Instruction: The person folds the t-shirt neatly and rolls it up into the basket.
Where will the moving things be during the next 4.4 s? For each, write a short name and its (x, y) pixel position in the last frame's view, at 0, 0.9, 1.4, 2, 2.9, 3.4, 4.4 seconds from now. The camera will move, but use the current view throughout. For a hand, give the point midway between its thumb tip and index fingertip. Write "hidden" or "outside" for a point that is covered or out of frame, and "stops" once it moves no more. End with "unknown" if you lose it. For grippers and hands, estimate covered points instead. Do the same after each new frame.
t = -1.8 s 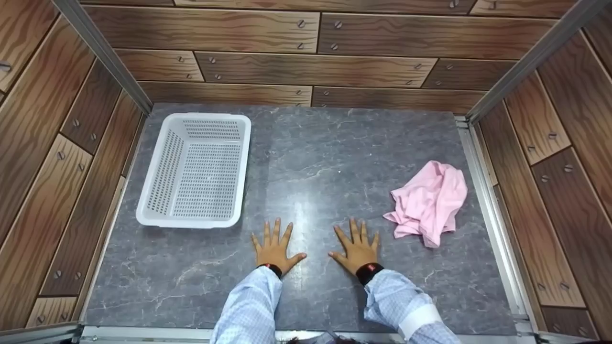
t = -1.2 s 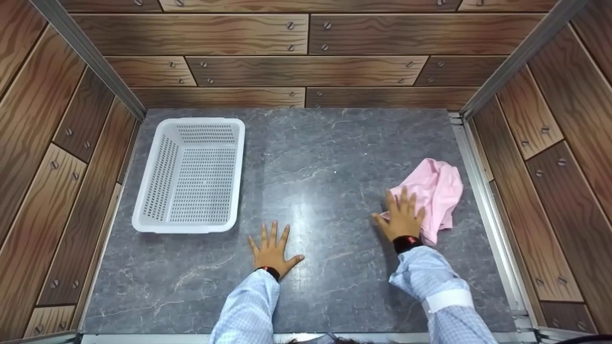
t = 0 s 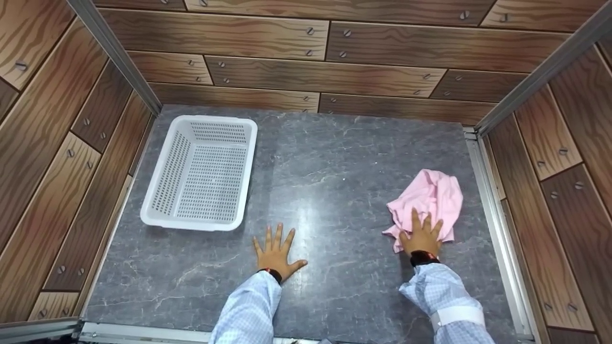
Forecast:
pink t-shirt: (427, 206) (375, 209) (345, 215) (344, 219) (345, 221) (349, 223) (347, 229)
right hand: (413, 223) (368, 232) (343, 242) (365, 239) (385, 231) (401, 217) (408, 225)

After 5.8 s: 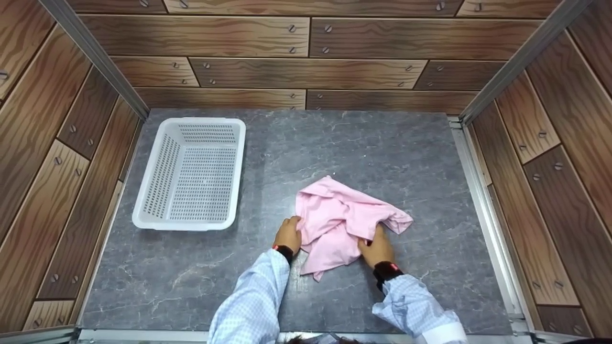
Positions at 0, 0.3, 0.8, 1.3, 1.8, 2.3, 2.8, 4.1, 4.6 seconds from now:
pink t-shirt: (342, 222) (343, 222) (346, 226) (349, 230) (348, 231) (349, 231) (351, 233) (345, 226) (341, 225)
left hand: (310, 227) (307, 224) (302, 214) (303, 223) (300, 220) (299, 222) (307, 231) (281, 190) (276, 175)
right hand: (375, 235) (383, 231) (396, 226) (400, 229) (396, 242) (398, 238) (396, 241) (410, 236) (419, 235)

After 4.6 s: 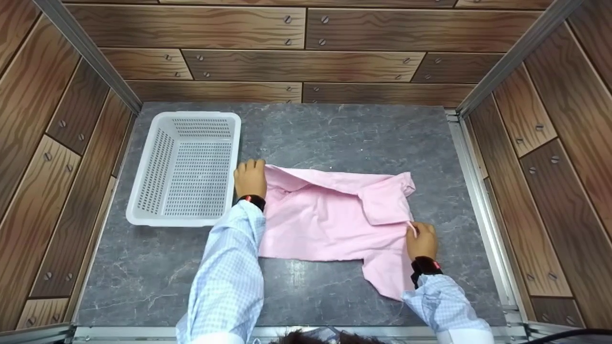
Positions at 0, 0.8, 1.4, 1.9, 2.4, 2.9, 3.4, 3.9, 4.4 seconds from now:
pink t-shirt: (338, 220) (331, 221) (327, 223) (327, 210) (326, 210) (325, 208) (326, 208) (327, 196) (328, 190)
left hand: (272, 170) (303, 222) (299, 233) (299, 232) (301, 236) (298, 234) (302, 238) (302, 223) (301, 218)
right hand: (416, 229) (409, 218) unknown

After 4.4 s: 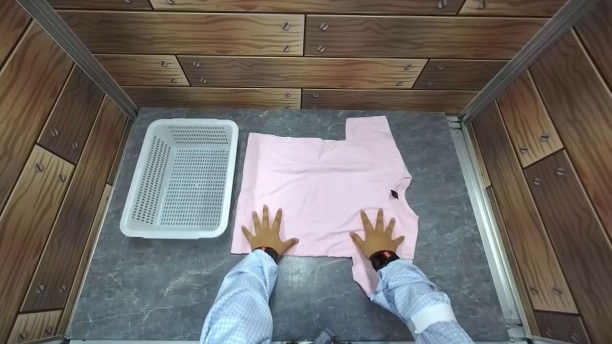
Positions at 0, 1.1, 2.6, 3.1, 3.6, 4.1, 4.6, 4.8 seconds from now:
left hand: (299, 227) (251, 240) (247, 257) (247, 245) (248, 224) (252, 214) (281, 226) (283, 232)
right hand: (364, 225) (423, 241) (405, 298) (410, 265) (411, 215) (405, 191) (382, 221) (381, 226)

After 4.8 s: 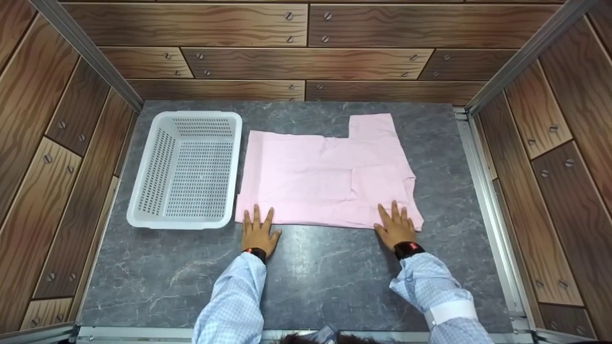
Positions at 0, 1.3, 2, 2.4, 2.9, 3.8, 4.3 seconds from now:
pink t-shirt: (333, 181) (334, 207) (334, 213) stops
right hand: (384, 218) (388, 247) (388, 253) (397, 236) (412, 195) (411, 191) (416, 187)

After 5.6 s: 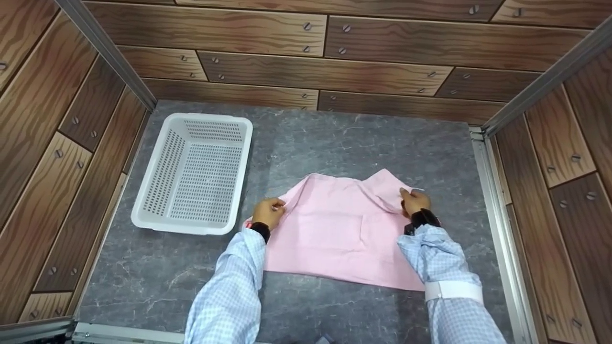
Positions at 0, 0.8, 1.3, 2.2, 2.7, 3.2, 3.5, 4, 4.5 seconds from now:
pink t-shirt: (339, 230) (343, 233) (343, 241) (341, 243) (338, 243) stops
left hand: (294, 210) (274, 198) (271, 216) (260, 218) (278, 234) (283, 229) (281, 224) (265, 207) (294, 220)
right hand: (408, 197) (430, 187) (432, 219) (430, 241) (430, 230) (427, 230) (427, 230) (429, 228) (407, 226)

